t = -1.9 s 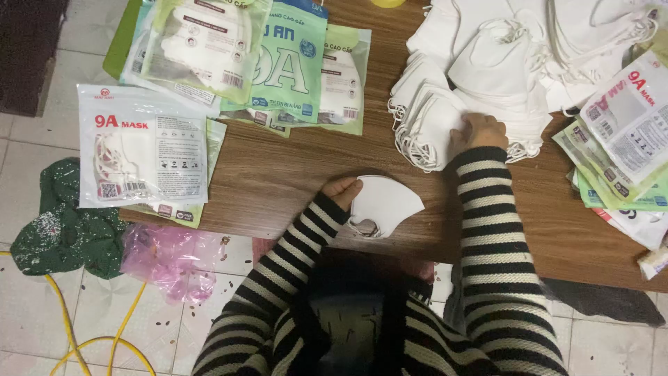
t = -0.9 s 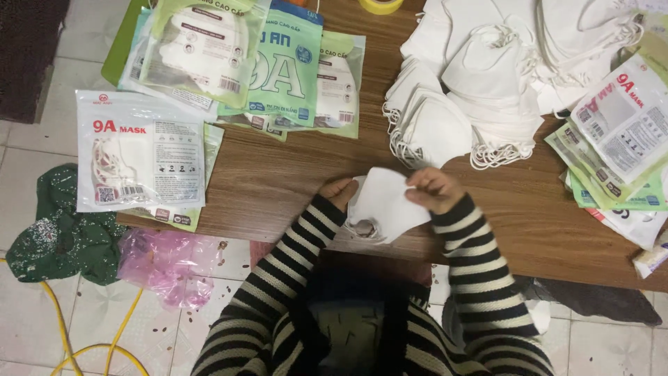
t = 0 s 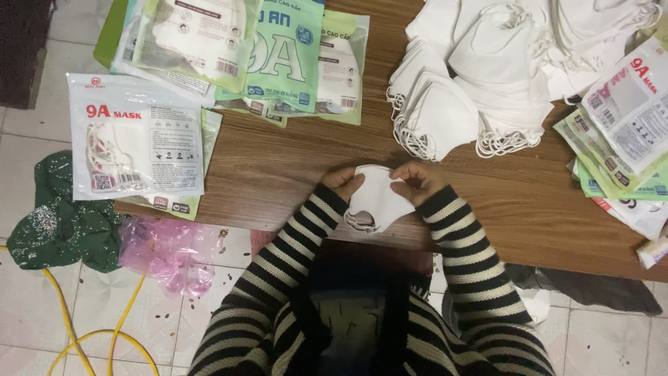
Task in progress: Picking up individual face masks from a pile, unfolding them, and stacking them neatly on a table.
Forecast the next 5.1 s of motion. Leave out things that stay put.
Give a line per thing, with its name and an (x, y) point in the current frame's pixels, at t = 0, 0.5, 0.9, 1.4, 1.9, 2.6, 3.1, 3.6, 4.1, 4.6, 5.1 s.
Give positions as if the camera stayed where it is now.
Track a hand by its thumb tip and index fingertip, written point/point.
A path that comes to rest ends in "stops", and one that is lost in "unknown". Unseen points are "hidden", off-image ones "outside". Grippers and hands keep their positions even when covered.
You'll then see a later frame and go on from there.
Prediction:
white folded face mask: (446, 121) (446, 121) (436, 124) (392, 194) (378, 196) (383, 192) (382, 193) hidden hidden hidden hidden
white folded face mask: hidden hidden hidden (440, 118) (440, 118) (440, 118) (429, 119) (390, 184) (378, 192) (380, 190) (384, 189)
left hand: (367, 175)/(372, 172) (367, 175)/(371, 175) (363, 173)/(369, 172) (362, 171)/(368, 167) (361, 169)/(367, 166) (363, 171)/(369, 168) (365, 172)/(371, 170) (358, 164)/(364, 161) stops
right hand: (390, 187)/(391, 175) (431, 131)/(464, 105) (448, 122)/(458, 118) (403, 172)/(409, 174) (383, 184)/(392, 183) (435, 125)/(465, 98) (449, 114)/(457, 112) (404, 171)/(404, 155) (387, 177)/(390, 165) (399, 172)/(400, 153) (434, 122)/(465, 97)

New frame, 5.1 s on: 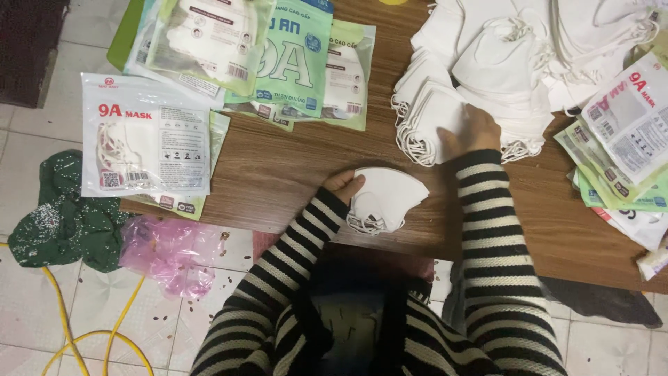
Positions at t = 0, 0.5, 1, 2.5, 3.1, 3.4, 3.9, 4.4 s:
small stack of white face masks: (385, 197) (385, 199) (373, 203) (385, 200) (371, 205) (382, 201) (388, 200) (388, 201)
white folded face mask: (438, 122) (435, 125) (407, 187) (386, 200) hidden hidden hidden hidden
white folded face mask: hidden hidden (441, 123) (441, 123) (402, 191) (385, 202) (391, 200) (392, 201)
left hand: (365, 175)/(370, 173) (366, 175)/(371, 172) (367, 173)/(372, 174) (372, 177)/(375, 177) (368, 174)/(374, 173) (364, 171)/(370, 162) (367, 186)/(374, 177) (369, 187)/(373, 187)
right hand: (438, 132)/(469, 108) (449, 132)/(464, 118) (417, 164)/(422, 164) (436, 134)/(470, 107) (412, 174)/(419, 170) (392, 184)/(399, 182) (429, 134)/(439, 133) (427, 138)/(467, 107)

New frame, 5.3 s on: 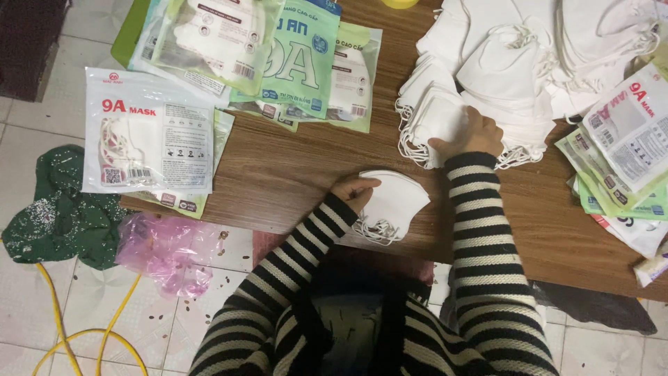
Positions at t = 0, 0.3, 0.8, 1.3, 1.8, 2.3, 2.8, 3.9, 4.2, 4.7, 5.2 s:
white folded face mask: (439, 125) (434, 129) (399, 203) (392, 208) (393, 208) (393, 206) (391, 207) hidden hidden hidden hidden
white folded face mask: hidden hidden (444, 127) (444, 127) (444, 127) (435, 128) (435, 155) (391, 207) (398, 206) (398, 209) hidden
white folded face mask: hidden hidden hidden hidden hidden hidden hidden (446, 126) (446, 126) (442, 123) (434, 187)
left hand: (370, 192)/(377, 185) (370, 190)/(377, 184) (372, 174)/(379, 177) (370, 180)/(371, 179) (371, 182)/(373, 184) (371, 183)/(372, 184) (368, 181)/(371, 183) (376, 183)/(378, 186) (376, 181)/(379, 190) (371, 185)/(373, 189) (377, 178)/(376, 181)
right hand: (431, 141)/(471, 110) (452, 130)/(457, 129) (409, 186)/(414, 177) (418, 164)/(424, 161) (432, 142)/(464, 115) (446, 137)/(458, 124) (457, 142)/(463, 141) (403, 186)/(408, 182) (446, 146)/(458, 145) (442, 140)/(466, 129) (455, 183)/(457, 179)

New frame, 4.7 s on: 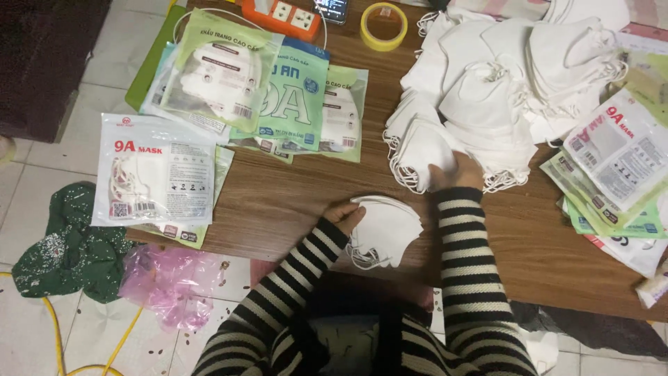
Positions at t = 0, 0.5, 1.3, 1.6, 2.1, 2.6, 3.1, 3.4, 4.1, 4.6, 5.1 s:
small stack of white face masks: (384, 228) (379, 230) (371, 231) (364, 231) (357, 235) (359, 242) (372, 223) (369, 222) (364, 222) (368, 225) (373, 225)
white folded face mask: (428, 149) (422, 210) (368, 233) (349, 232) (331, 240) (354, 244) (369, 224) (366, 223) (361, 223) hidden hidden
white folded face mask: hidden (433, 157) (433, 157) (433, 157) (433, 157) (433, 157) (433, 157) (435, 164) (410, 202) (371, 225) (373, 226)
left hand: (364, 210)/(367, 214) (366, 202)/(367, 205) (351, 215)/(356, 209) (326, 215)/(324, 210) (313, 215)/(316, 209) (335, 217)/(342, 215) (353, 199)/(359, 198) (350, 197)/(358, 198) (353, 198)/(360, 198) (350, 198)/(356, 196) (355, 207)/(358, 201)
right hand: (430, 165)/(452, 154) (442, 205)/(444, 202) (383, 221)/(385, 220) (388, 216)/(396, 208) (369, 224)/(384, 204) (444, 167)/(461, 150) (448, 166)/(457, 163) (436, 168)/(456, 156) (421, 202)/(435, 182) (382, 219)/(387, 206) (419, 178)/(430, 173)

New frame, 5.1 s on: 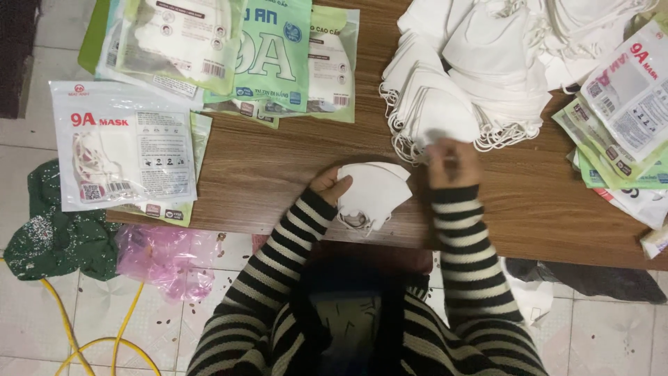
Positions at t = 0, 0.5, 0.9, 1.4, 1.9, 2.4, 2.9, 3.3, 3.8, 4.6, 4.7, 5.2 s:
small stack of white face masks: (372, 194) (371, 196) (371, 196) (371, 195) (374, 196) (373, 195) (374, 196) (357, 195) (357, 194) (357, 193) (357, 193) (362, 194)
white folded face mask: (446, 115) (446, 115) (441, 141) (375, 196) (377, 199) (375, 198) (377, 199) hidden hidden hidden hidden hidden
white folded face mask: hidden hidden hidden (443, 123) (443, 123) (438, 127) (444, 148) (398, 189) (382, 189) (390, 183) (388, 186) (402, 176)
left hand: (352, 176)/(355, 168) (352, 177)/(355, 169) (351, 176)/(356, 170) (345, 168)/(353, 166) (356, 175)/(359, 170) (353, 175)/(355, 168) (354, 175)/(358, 169) (351, 166)/(355, 162) (346, 162)/(355, 163) (349, 165)/(354, 164) (351, 163)/(357, 163) (356, 173)/(355, 169)
right hand: (421, 141)/(435, 135) (434, 138)/(472, 110) (459, 139)/(464, 140) (395, 175)/(399, 172) (441, 130)/(453, 123) (447, 135)/(475, 111) (474, 134)/(489, 126) (421, 166)/(429, 160) (404, 172)/(411, 169) (412, 168)/(422, 161) (409, 173)/(419, 164) (423, 163)/(430, 159)

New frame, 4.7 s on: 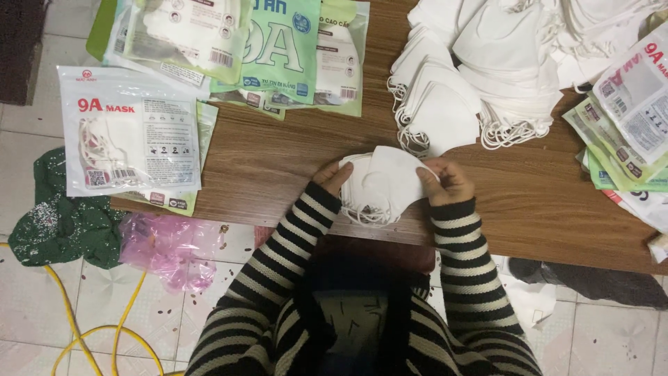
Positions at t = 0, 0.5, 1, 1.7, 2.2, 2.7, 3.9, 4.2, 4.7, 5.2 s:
small stack of white face masks: (362, 188) (367, 189) (377, 191) (379, 190) (369, 195) (382, 193) (376, 190) (381, 191) (384, 192) (373, 196)
white folded face mask: (394, 181) (409, 171) (380, 195) (382, 192) hidden hidden hidden hidden hidden hidden
white folded face mask: (447, 117) (447, 117) (447, 117) (439, 120) (395, 187) (386, 194) hidden hidden hidden hidden
white folded face mask: hidden hidden hidden hidden (447, 116) (447, 116) (387, 193) (386, 193) (389, 193) hidden
white folded face mask: hidden hidden hidden hidden hidden hidden (442, 114) (442, 114) (442, 115) (403, 173)
left hand: (357, 157)/(363, 157) (361, 167)/(360, 164) (365, 170)/(363, 161) (362, 171)/(361, 160) (357, 167)/(361, 164) (368, 179)/(364, 163) (355, 165)/(359, 157) (359, 178)/(341, 141) (365, 184)/(371, 173) (351, 164)/(366, 166)
right hand: (415, 169)/(426, 160) (430, 159)/(437, 155) (403, 163)/(409, 160) (453, 128)/(473, 116) (416, 171)/(420, 167) (437, 135)/(451, 129) (409, 180)/(416, 174) (423, 152)/(433, 148) (444, 133)/(479, 107) (430, 165)/(431, 163)

